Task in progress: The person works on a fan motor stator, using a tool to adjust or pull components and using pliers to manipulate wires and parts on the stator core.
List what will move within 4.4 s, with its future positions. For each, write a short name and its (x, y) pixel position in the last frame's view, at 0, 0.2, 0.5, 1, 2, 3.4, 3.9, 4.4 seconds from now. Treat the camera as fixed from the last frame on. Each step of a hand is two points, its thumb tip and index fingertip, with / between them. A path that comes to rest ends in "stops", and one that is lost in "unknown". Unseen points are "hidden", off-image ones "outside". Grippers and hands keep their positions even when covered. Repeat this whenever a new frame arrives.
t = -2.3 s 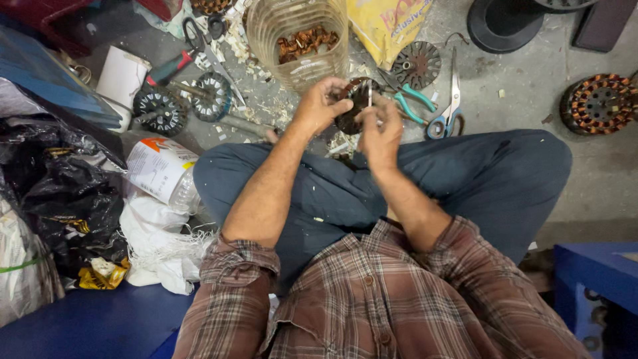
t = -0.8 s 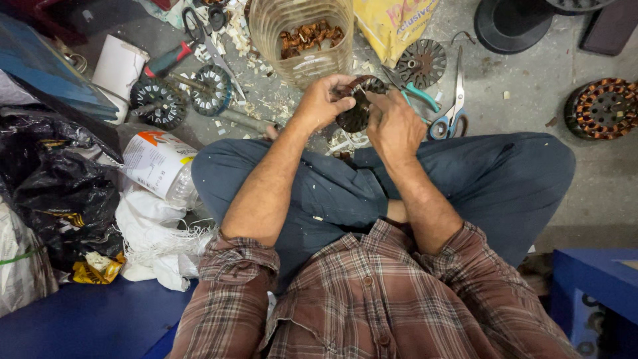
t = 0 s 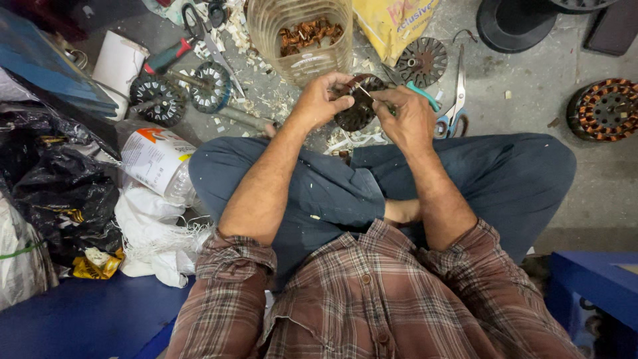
green-handled screwdriver: (379, 102) (380, 102) (383, 104) hidden hidden (390, 99) (396, 88) (394, 89)
left hand: (352, 103)/(352, 79) (352, 102)/(352, 79) (352, 102)/(353, 83) (350, 103)/(352, 81) (350, 102)/(353, 77) (351, 100)/(344, 89) stops
right hand: (376, 105)/(374, 95) (378, 106)/(375, 95) (382, 105)/(376, 95) (374, 99)/(367, 92) (368, 97)/(363, 93) (364, 97)/(368, 85) (372, 91)/(385, 83) (371, 90)/(382, 84)

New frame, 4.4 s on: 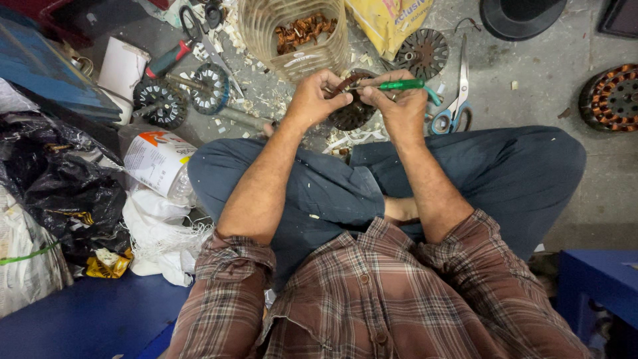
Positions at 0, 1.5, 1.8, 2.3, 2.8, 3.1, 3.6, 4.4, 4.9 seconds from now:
green-handled screwdriver: (391, 86) (393, 83) (397, 83) (393, 87) (375, 108) (365, 102) (363, 103) (358, 107) (385, 86)
left hand: (350, 98)/(342, 89) (349, 103)/(347, 70) (349, 102)/(345, 79) (347, 99)/(341, 83) (346, 98)/(342, 80) (347, 99)/(344, 80) (341, 97)/(343, 77) (332, 82)/(335, 78) (337, 79)/(337, 77)
right hand: (367, 88)/(378, 81) (367, 84)/(374, 79) (371, 82)/(380, 76) (365, 86)/(372, 81) (366, 97)/(361, 90) (348, 87)/(355, 85) (351, 93)/(353, 82) (346, 102)/(346, 83) (368, 76)/(375, 55)

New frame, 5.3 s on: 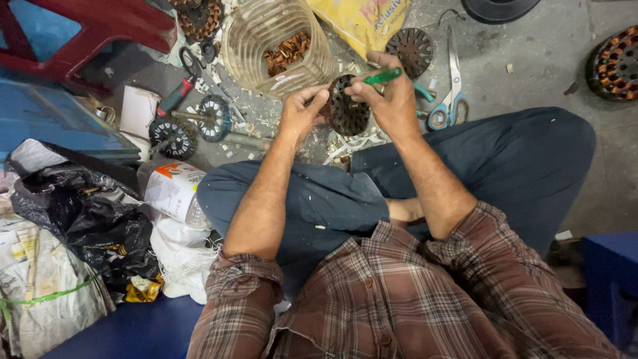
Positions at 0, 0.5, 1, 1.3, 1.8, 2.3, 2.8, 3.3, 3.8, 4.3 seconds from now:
bare dark stator core with shaft: (350, 105) (349, 105) (348, 105) (348, 105) (346, 107) (345, 107) (345, 108) (348, 108) (351, 99) (363, 103)
green-handled screwdriver: (377, 79) (375, 77) (372, 77) (369, 79) (354, 88) (361, 81) (356, 83) (359, 83) (370, 71) (413, 76)
left hand: (325, 93)/(329, 86) (324, 94)/(330, 87) (325, 94)/(330, 87) (324, 94)/(329, 87) (327, 94)/(331, 85) (326, 94)/(330, 90) (326, 93)/(330, 90) (327, 94)/(331, 87) (334, 85)/(338, 80) (357, 103)/(345, 95)
right hand: (357, 84)/(370, 53) (356, 82)/(362, 72) (352, 83)/(358, 72) (349, 84)/(355, 73) (337, 90)/(347, 82) (342, 84)/(353, 75) (339, 87)/(350, 78) (342, 87)/(350, 81) (358, 79)/(376, 55) (434, 72)/(442, 67)

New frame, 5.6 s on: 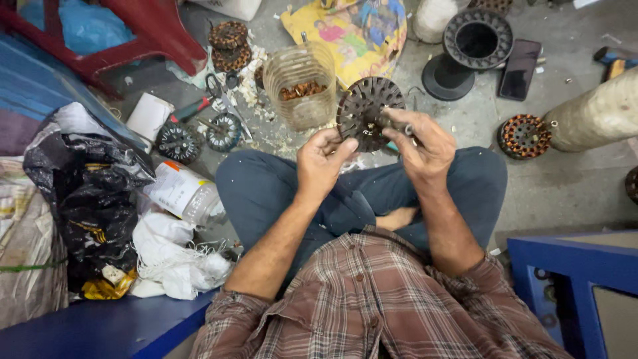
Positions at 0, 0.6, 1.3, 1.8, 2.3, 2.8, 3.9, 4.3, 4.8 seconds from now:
bare dark stator core with shaft: (371, 115) (349, 69) (336, 79) (322, 92) (313, 91) (343, 108) (388, 109) (381, 126) (401, 119)
left hand: (352, 143)/(350, 133) (319, 101)/(310, 88) (302, 94)/(291, 82) (282, 89)/(281, 78) (286, 90)/(282, 79) (316, 108)/(311, 89) (359, 114)/(362, 98) (362, 108)/(363, 99) (318, 126)/(320, 119)
right hand: (388, 130)/(395, 114) (391, 88)/(388, 69) (352, 84)/(356, 89) (363, 81)/(369, 68) (324, 101)/(327, 92) (351, 113)/(357, 93) (422, 113)/(421, 98) (402, 125)/(406, 110) (426, 122)/(429, 122)

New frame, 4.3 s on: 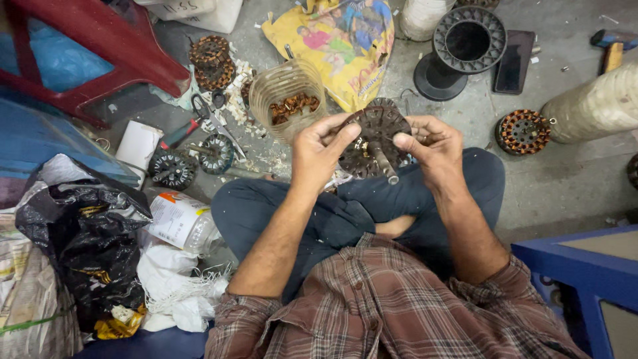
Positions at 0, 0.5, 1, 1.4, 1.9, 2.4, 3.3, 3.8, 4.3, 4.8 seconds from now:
bare dark stator core with shaft: (376, 140) (393, 122) (418, 115) (416, 114) (400, 113) stops
clear plastic jar of copper scraps: (288, 99) (288, 99) (273, 114) (288, 119) (289, 95) (279, 102) (203, 112) (215, 108) stops
copper-wound stator with shaft: hidden hidden (272, 76) (272, 76) (272, 76) (272, 76) (265, 65) (339, 131) (308, 133) (283, 136)
teal-handled cutters: (369, 158) (369, 158) (369, 158) (369, 158) (369, 158) (369, 158) (369, 158) (369, 158) (356, 157) (340, 156)
left hand: (356, 128)/(355, 116) (309, 143)/(310, 134) (250, 134)/(222, 119) (264, 150)/(236, 127) (277, 123)/(245, 108) (275, 117)/(252, 111) (192, 129)/(175, 110) (230, 119)/(212, 113) (296, 134)/(298, 124) (258, 136)/(253, 117)
right hand: (398, 139)/(401, 122) (420, 125)/(423, 125) (432, 122)/(433, 125) (423, 121)/(435, 117) (291, 143)/(302, 108) (296, 139)/(310, 118) (259, 54)/(263, 51) (354, 102)/(353, 106) (301, 159)/(302, 143) (354, 170)/(362, 150)

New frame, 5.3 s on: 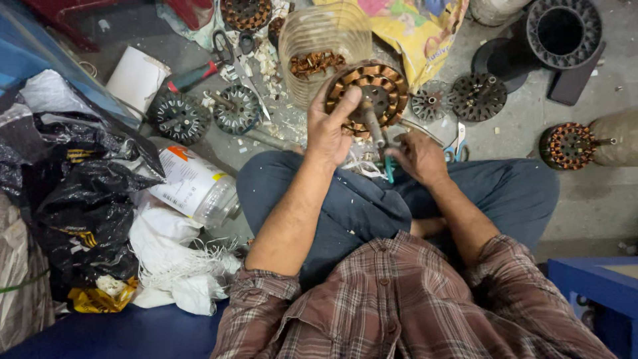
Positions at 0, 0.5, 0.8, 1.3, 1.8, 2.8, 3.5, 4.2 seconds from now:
copper-wound stator with shaft: (367, 97) (344, 95) (337, 91) (357, 97) (374, 107) (382, 122) (376, 111) (380, 116)
brown-handled metal pliers: (417, 130) (395, 135) (390, 133) (419, 149) (425, 155) (428, 167) (415, 150) (419, 161)
left hand: (355, 92)/(350, 72) (315, 84)/(339, 72) (310, 81)/(332, 70) (346, 95)/(339, 70) (385, 122)/(383, 92) (401, 137)/(404, 109) (390, 120)/(390, 92) (390, 125)/(401, 98)
right hand: (389, 156)/(401, 139) (402, 149)/(409, 137) (396, 149)/(406, 151) (432, 130)/(417, 142) (429, 186)/(415, 158) (430, 194)/(420, 184) (411, 168)/(417, 164) (431, 190)/(408, 175)

